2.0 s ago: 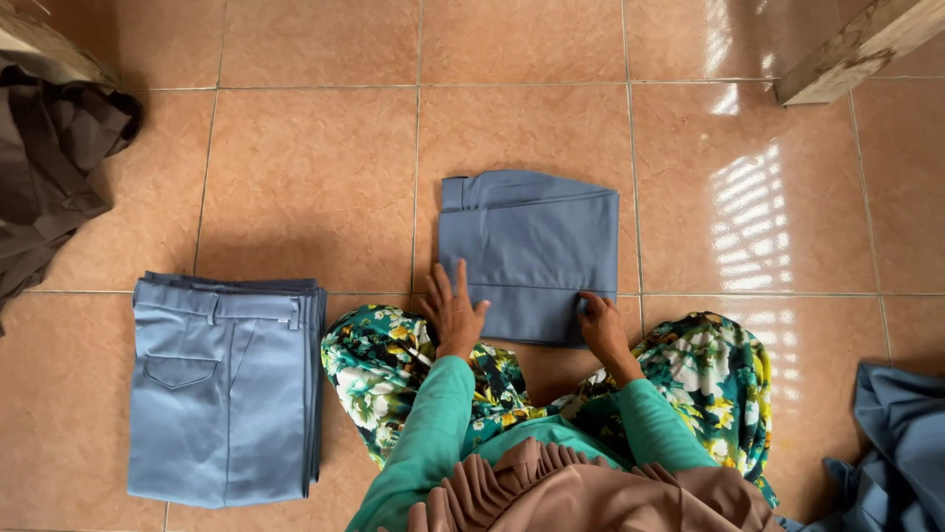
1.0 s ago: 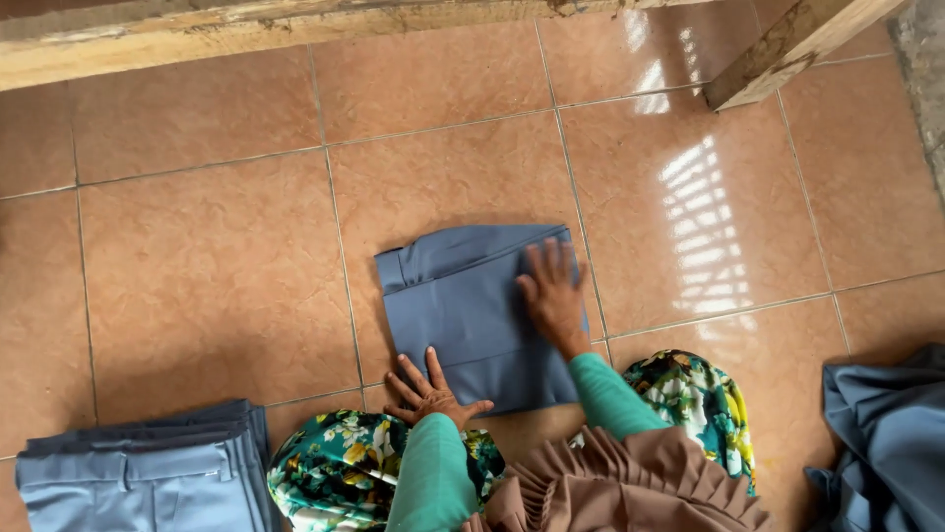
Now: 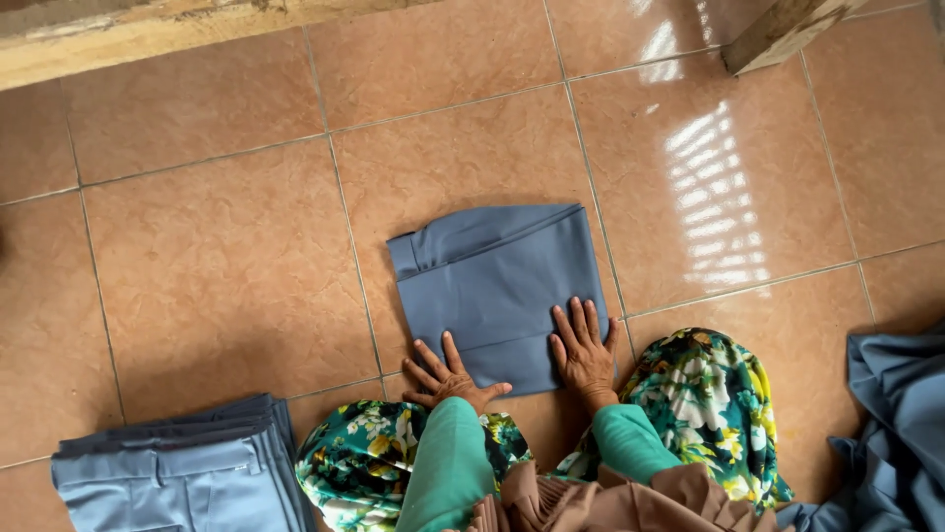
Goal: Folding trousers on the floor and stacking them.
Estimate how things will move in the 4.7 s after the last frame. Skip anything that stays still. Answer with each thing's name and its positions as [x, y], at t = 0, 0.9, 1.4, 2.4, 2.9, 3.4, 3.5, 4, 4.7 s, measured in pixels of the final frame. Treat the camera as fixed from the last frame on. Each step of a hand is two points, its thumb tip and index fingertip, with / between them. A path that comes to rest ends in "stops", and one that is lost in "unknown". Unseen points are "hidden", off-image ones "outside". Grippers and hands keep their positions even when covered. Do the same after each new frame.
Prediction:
blue-grey trousers: [501, 300] [497, 298] [471, 341] [476, 308] [459, 349] outside outside outside outside
left hand: [513, 388]/[443, 333] [443, 358]/[388, 339] [431, 402]/[397, 377] [475, 367]/[452, 363] [416, 420]/[391, 381] outside outside outside outside
right hand: [550, 339]/[555, 309] [549, 328]/[550, 295] [538, 390]/[526, 346] [514, 384]/[511, 369] [550, 269]/[551, 276] [195, 429]/[189, 375] [200, 471]/[195, 413] [244, 466]/[236, 420] [249, 473]/[219, 442]

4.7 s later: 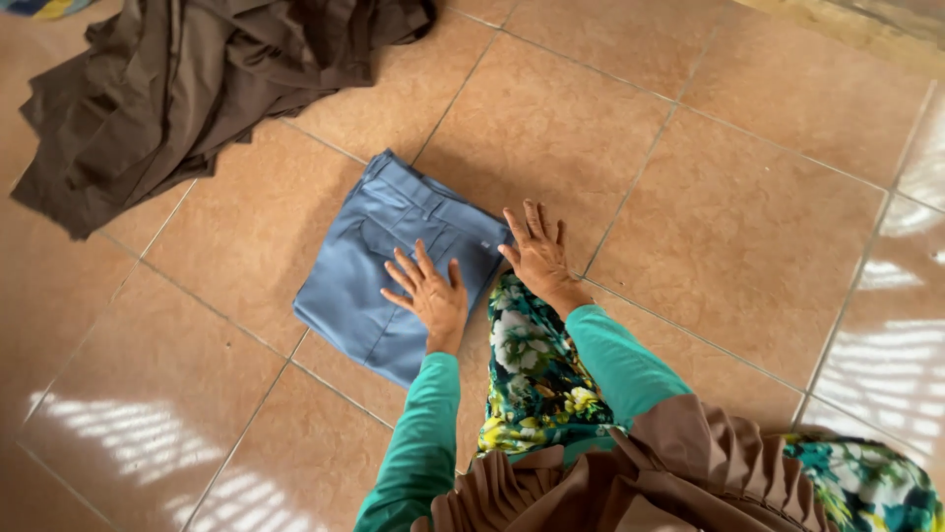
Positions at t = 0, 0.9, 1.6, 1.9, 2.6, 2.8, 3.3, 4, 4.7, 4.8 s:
left hand: [453, 264]/[418, 244] [685, 261]/[676, 227] outside outside outside outside outside outside outside/[879, 504] outside/[916, 512]
right hand: [501, 241]/[507, 206] [723, 282]/[759, 259] outside outside outside outside outside outside outside outside

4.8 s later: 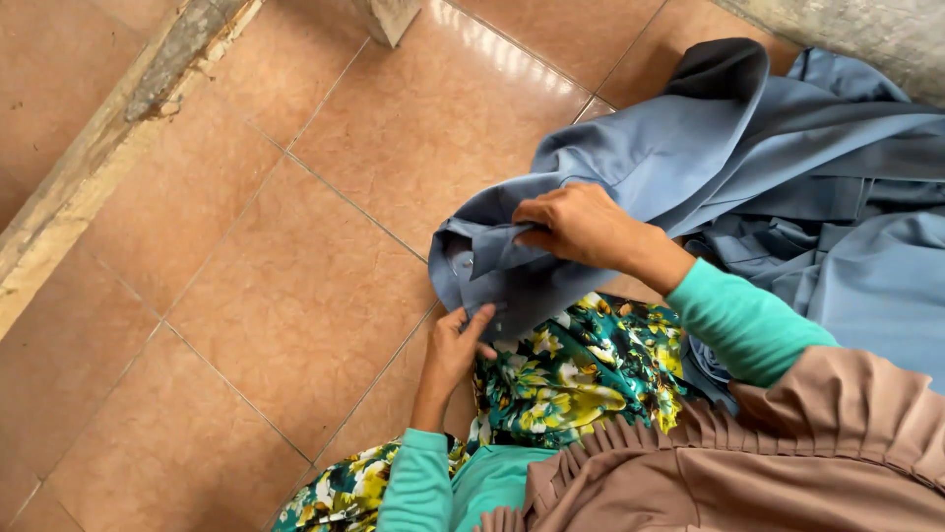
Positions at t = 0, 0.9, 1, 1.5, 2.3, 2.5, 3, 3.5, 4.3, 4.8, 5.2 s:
blue-grey trousers: [635, 174] [579, 198] [549, 197] [435, 233] [374, 289] [355, 309] [306, 386] [306, 386] [257, 409] [240, 392] [270, 388]
left hand: [490, 307]/[490, 328] [388, 282]/[360, 273] [347, 271]/[317, 259] [225, 356]/[194, 351] [327, 358]/[349, 349] [270, 401]/[296, 386] [266, 460]/[303, 468] [329, 400]/[356, 390] [195, 463]/[215, 439] [181, 511]/[203, 489] [292, 458]/[283, 461]
right hand: [522, 238]/[524, 226] [463, 306]/[438, 287] [471, 281]/[450, 265] [413, 293]/[397, 291] [361, 349]/[360, 350] [389, 322]/[387, 324] [392, 375]/[373, 356] [372, 298]/[368, 277] [418, 271]/[423, 245] [383, 320]/[385, 277] [437, 294]/[442, 281]

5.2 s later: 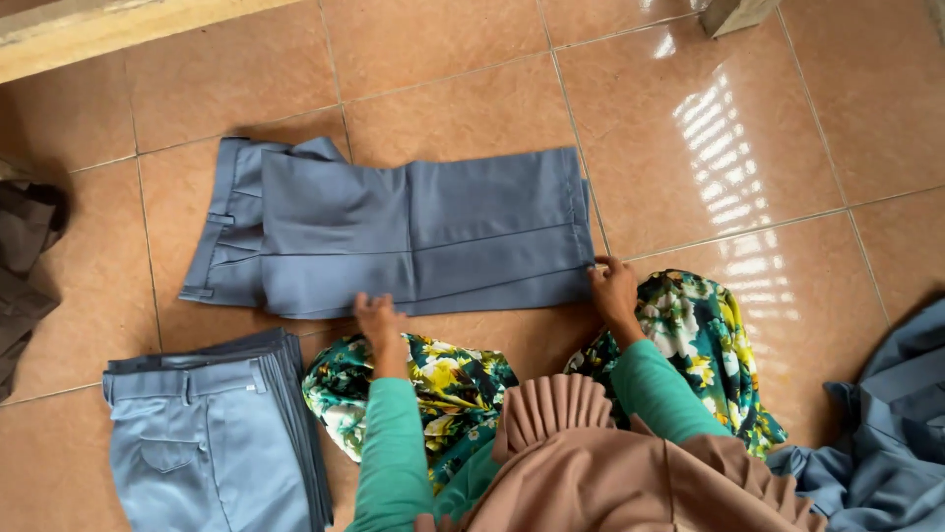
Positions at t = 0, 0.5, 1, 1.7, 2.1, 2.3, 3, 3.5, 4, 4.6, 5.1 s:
blue-grey trousers: [396, 233] [388, 233] [391, 237] [392, 239] [440, 235] [504, 228] [417, 237] stops
left hand: [360, 302]/[355, 298] [380, 280]/[385, 291] [382, 297]/[378, 306] [413, 288]/[404, 278] [508, 269]/[496, 252] [602, 276]/[592, 254] [420, 254]/[420, 278] [430, 268]/[412, 264] [546, 211]/[551, 203] [588, 215]/[582, 207] [510, 202]/[491, 186]
right hand: [587, 265]/[595, 258] [579, 247]/[585, 234] [588, 283]/[596, 266] [571, 267]/[585, 262] [655, 228]/[654, 200] [745, 209]/[738, 180] [530, 239]/[544, 213] [581, 244]/[591, 228] [576, 267]/[583, 265] [562, 289]/[569, 278] [575, 281]/[584, 262]

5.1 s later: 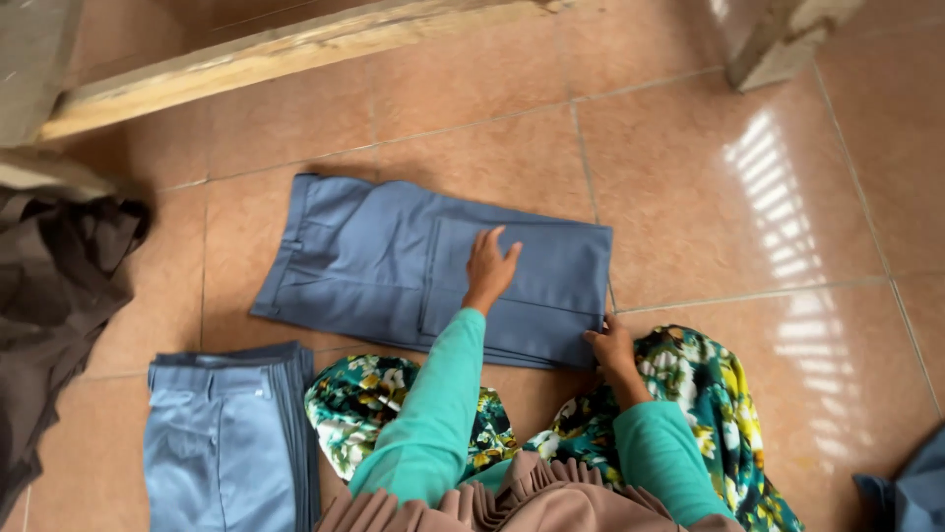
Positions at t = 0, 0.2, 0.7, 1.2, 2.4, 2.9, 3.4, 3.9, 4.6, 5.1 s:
blue-grey trousers: [436, 273] [437, 267] [487, 254] [455, 257] [463, 246] [457, 249] [460, 249] [462, 252] [462, 256] [471, 254]
left hand: [515, 246]/[500, 230] [445, 300]/[427, 287] [418, 264]/[421, 259] [334, 206]/[318, 203] [319, 281]/[289, 279] [481, 291]/[471, 273] [472, 326]/[476, 312] [472, 331]/[468, 330] stops
right hand: [583, 328]/[596, 310] [597, 297]/[599, 275] [642, 280]/[648, 253] [438, 178]/[438, 164] [509, 288]/[493, 280] [626, 288]/[625, 275] [542, 316]/[535, 306] [541, 314]/[533, 308] [619, 281]/[623, 263] [650, 250]/[656, 245]

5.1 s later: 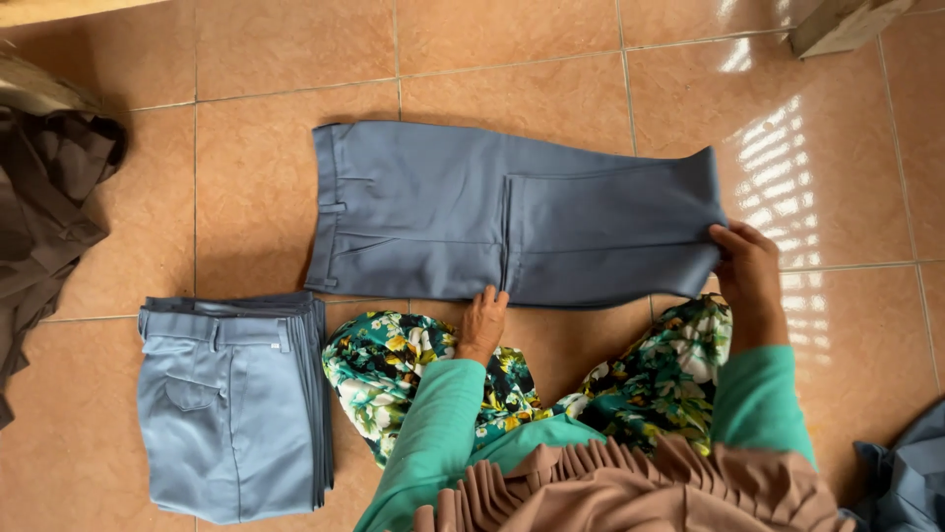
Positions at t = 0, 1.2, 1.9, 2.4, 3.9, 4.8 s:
blue-grey trousers: [509, 219] [513, 226] [504, 249] [456, 237] [538, 219] [530, 223]
left hand: [500, 303]/[501, 302] [445, 267]/[434, 261] [466, 295]/[463, 301] [470, 230]/[449, 211] [438, 283]/[434, 283] [463, 287]/[438, 294]
right hand: [708, 229]/[712, 223] [569, 278]/[575, 256] [579, 321]/[568, 280] [536, 308]/[529, 303] [599, 326]/[602, 318] [578, 332]/[581, 343]

